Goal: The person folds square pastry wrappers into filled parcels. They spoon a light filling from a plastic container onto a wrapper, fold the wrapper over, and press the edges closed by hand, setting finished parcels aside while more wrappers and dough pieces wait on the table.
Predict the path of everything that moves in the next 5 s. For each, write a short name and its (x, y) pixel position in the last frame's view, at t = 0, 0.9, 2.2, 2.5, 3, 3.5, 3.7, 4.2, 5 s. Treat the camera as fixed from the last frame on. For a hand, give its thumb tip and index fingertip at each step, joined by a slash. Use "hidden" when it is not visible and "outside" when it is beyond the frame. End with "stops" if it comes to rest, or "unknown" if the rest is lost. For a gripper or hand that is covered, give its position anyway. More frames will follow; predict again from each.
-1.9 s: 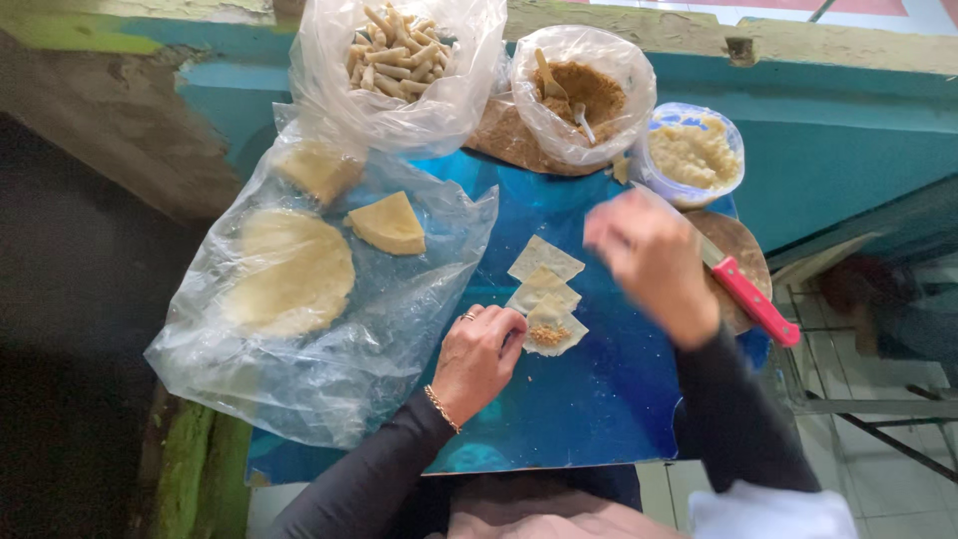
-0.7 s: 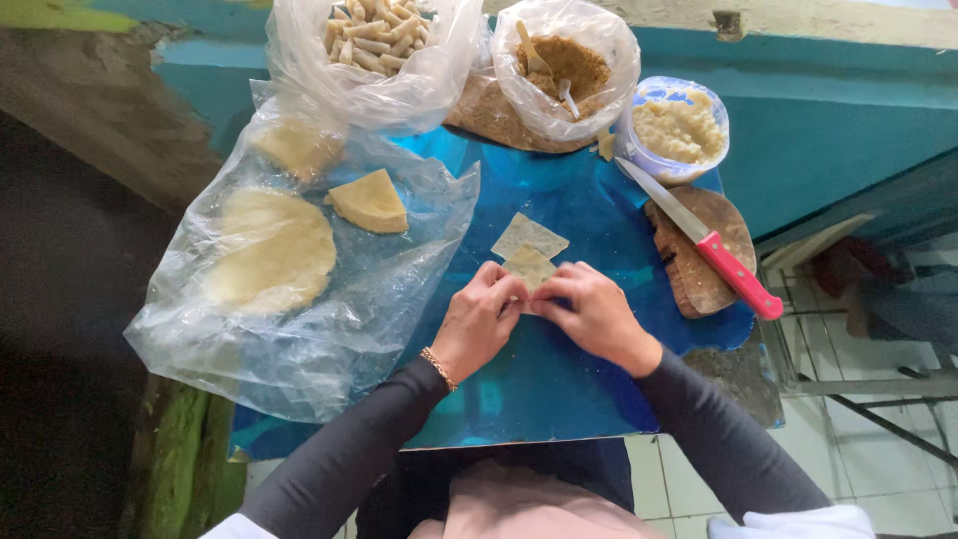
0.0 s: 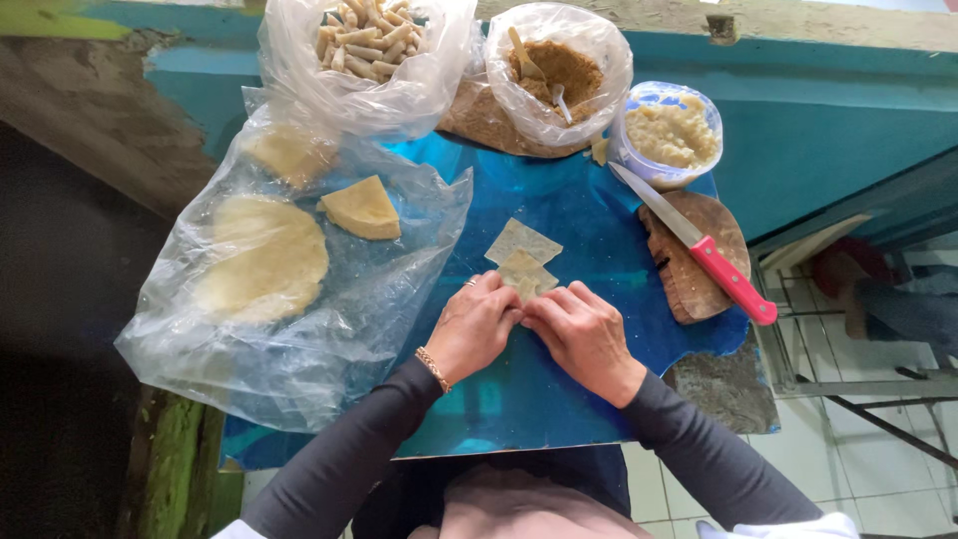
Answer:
thin pastry wrapper with filling: (522, 307) (525, 315) (528, 316) (522, 343) (523, 315) (471, 204) outside hidden hidden
thin wedge-shaped pastry wrapper: (525, 274) (525, 274) (525, 274) (525, 274) (525, 274) (525, 274) (525, 274) (521, 277) (524, 315)
thin translucent pastry wrapper: (522, 241) (522, 241) (522, 241) (522, 241) (522, 241) (522, 241) (522, 241) (522, 241) (523, 278)
left hand: (517, 315)/(512, 312) (518, 344)/(511, 336) (520, 332)/(514, 326) (521, 352)/(517, 338) (512, 331)/(512, 317) (476, 269)/(489, 270) (476, 279)/(479, 270) (499, 279)/(488, 281) (497, 317)/(482, 315)
right hand: (526, 319)/(532, 312) (531, 334)/(538, 323) (530, 337)/(534, 327) (534, 345)/(531, 332) (536, 330)/(531, 310) (490, 203)/(490, 184) outside (545, 296)/(547, 288) (575, 347)/(556, 321)

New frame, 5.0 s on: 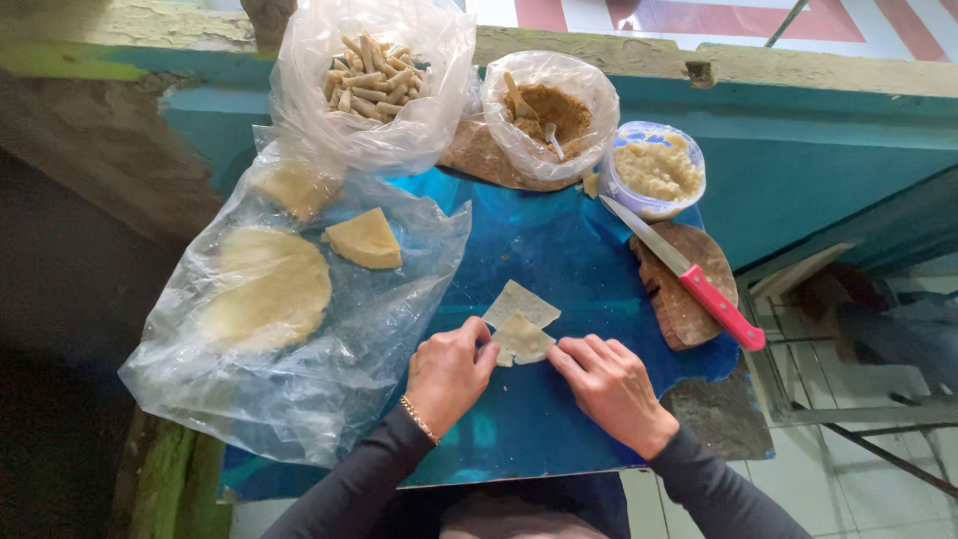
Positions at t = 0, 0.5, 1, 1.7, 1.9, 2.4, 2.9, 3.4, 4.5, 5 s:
small white plastic spoon: (554, 141) (554, 141) (554, 141) (554, 141) (554, 141) (554, 141) hidden hidden (559, 123) (574, 203)
left hand: (496, 344)/(481, 341) (501, 351)/(499, 346) (490, 346)/(491, 339) (486, 351)/(497, 330) (486, 351)/(500, 327) (490, 350)/(497, 329) (486, 351)/(491, 331) (486, 349)/(489, 333) (488, 349)/(491, 336) (485, 338)/(487, 328)
right hand: (572, 372)/(554, 347) (657, 263)/(653, 236) (691, 214)/(688, 203) (592, 299)/(562, 287) (558, 343)/(511, 325) (588, 159)/(583, 146) (549, 135)/(563, 126) (557, 120)/(569, 122) (571, 112)/(572, 118) (599, 200)/(592, 207)

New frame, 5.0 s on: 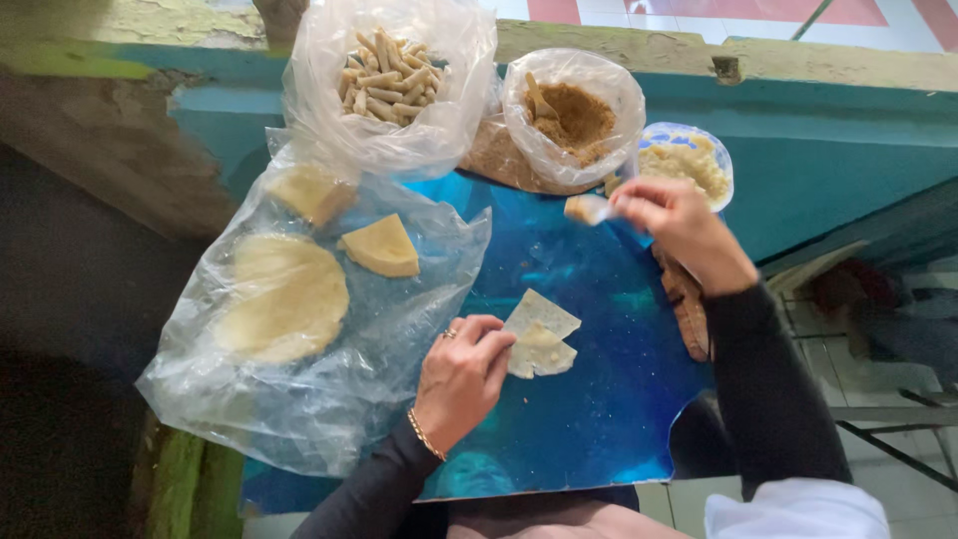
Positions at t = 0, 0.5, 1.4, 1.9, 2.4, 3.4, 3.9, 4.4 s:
small white plastic spoon: (596, 210) (557, 349) (572, 351) (577, 145) stops
left hand: (506, 353)/(508, 342) (531, 347)/(530, 325) (507, 370)/(503, 362) (510, 365)/(502, 363) (517, 367)/(505, 366) (532, 371)/(532, 365) (540, 360)/(535, 352) (535, 361)/(528, 355)
right hand: (624, 209)/(616, 215) (583, 355)/(576, 348) (601, 358)/(586, 344) (593, 165)/(592, 148) (568, 358)/(573, 353) (553, 369)/(549, 359) (548, 349)/(551, 341) (552, 361)/(548, 353)

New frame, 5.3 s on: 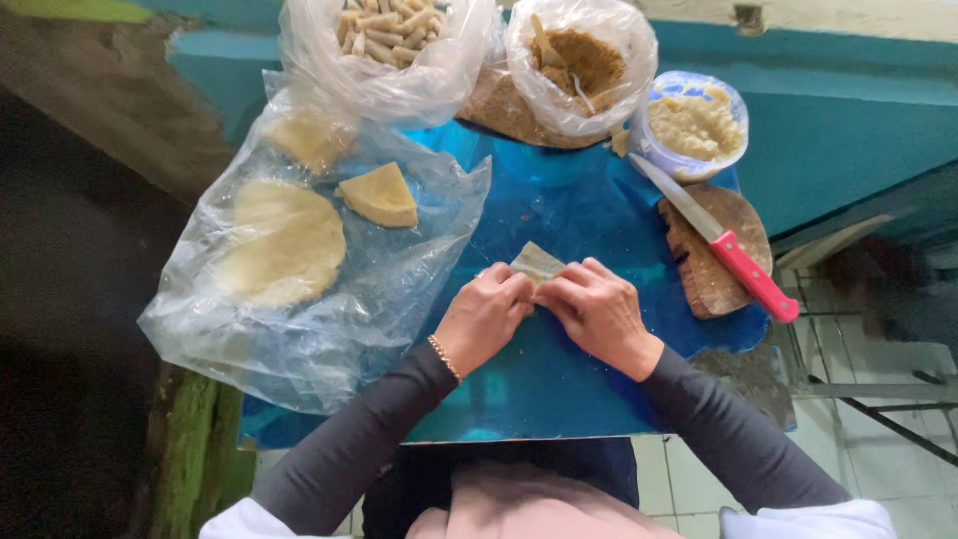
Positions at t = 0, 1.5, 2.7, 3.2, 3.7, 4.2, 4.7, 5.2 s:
thin wedge-shaped pastry wrapper: (536, 287) (524, 283) (526, 294) (527, 298) (528, 298) (526, 300) (528, 310) (530, 360)
thin translucent pastry wrapper: (536, 262) (536, 262) (532, 272) (530, 276) (529, 274) (531, 274) (537, 278) (510, 258)
left hand: (527, 298)/(521, 296) (508, 283)/(512, 273) (517, 275)/(522, 268) (516, 273)/(519, 267) (512, 272)/(518, 264) (511, 271)/(516, 264) (512, 269)/(517, 264) (495, 284)/(507, 247)
right hand: (543, 300)/(546, 294) (541, 286)/(536, 280) (543, 296)/(541, 287) (538, 302)/(535, 285) (536, 302)/(539, 286) (538, 310)/(536, 291) (549, 320)/(531, 294) (547, 368)/(537, 347)

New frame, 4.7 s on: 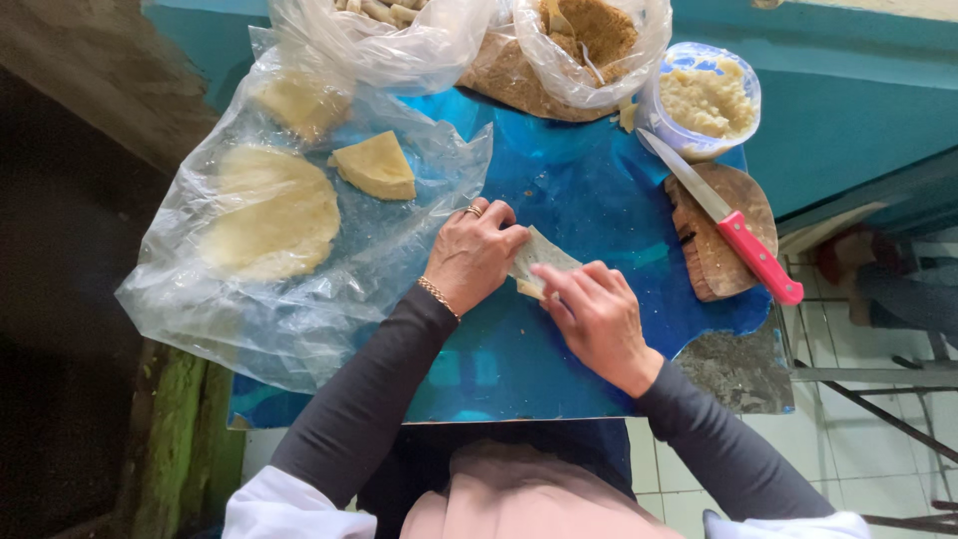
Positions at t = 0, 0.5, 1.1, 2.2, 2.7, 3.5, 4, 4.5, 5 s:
thin wedge-shaped pastry wrapper: (531, 289) (533, 340) (529, 334) (542, 315) (549, 328) (531, 330) (535, 327) stops
thin translucent pastry wrapper: (542, 256) (516, 232) (470, 218) (532, 259) stops
left hand: (514, 246)/(521, 241) (498, 261)/(512, 222) (471, 233)/(456, 205) (540, 329)/(546, 248) (547, 339)/(544, 259) (498, 337)/(490, 275) (526, 345)/(517, 281) (528, 331)/(532, 295) (524, 328)/(532, 277)
right hand: (553, 300)/(536, 272) (549, 349)/(540, 327) (544, 339)/(538, 312) (556, 321)/(550, 306) (556, 308)/(556, 304) (543, 346)/(544, 335) (542, 344)/(543, 334) (539, 331)/(546, 325) (542, 331)/(544, 320)

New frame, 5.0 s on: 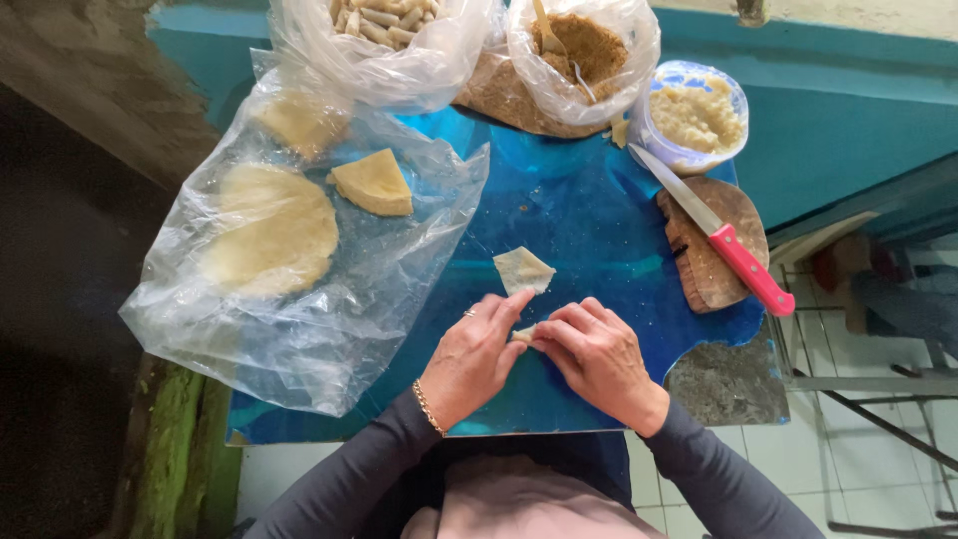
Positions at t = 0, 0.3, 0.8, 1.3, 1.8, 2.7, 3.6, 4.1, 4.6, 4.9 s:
thin wedge-shaped pastry wrapper: (525, 335) (537, 332) (535, 316) hidden hidden hidden hidden hidden hidden hidden
thin translucent pastry wrapper: (524, 273) (524, 273) (524, 273) (524, 273) (534, 274) (544, 312) (539, 324) (540, 284) (533, 297) (533, 292)
left hand: (521, 341)/(528, 292) (516, 342)/(538, 304) (518, 314)/(522, 288) (472, 287)/(478, 268) (508, 268)/(520, 259) (529, 286)/(526, 260) (516, 342)/(513, 300) (514, 281)/(519, 240) (504, 301)/(512, 279) (505, 301)/(512, 280)
right hand: (538, 344)/(540, 334) (546, 343)/(546, 325) (535, 325)/(532, 298) (476, 105)/(473, 82) (542, 269)/(542, 257) (538, 346)/(556, 307) (569, 310)/(551, 296) (559, 284)/(565, 260) (570, 287)/(548, 262) (564, 272)/(537, 251)

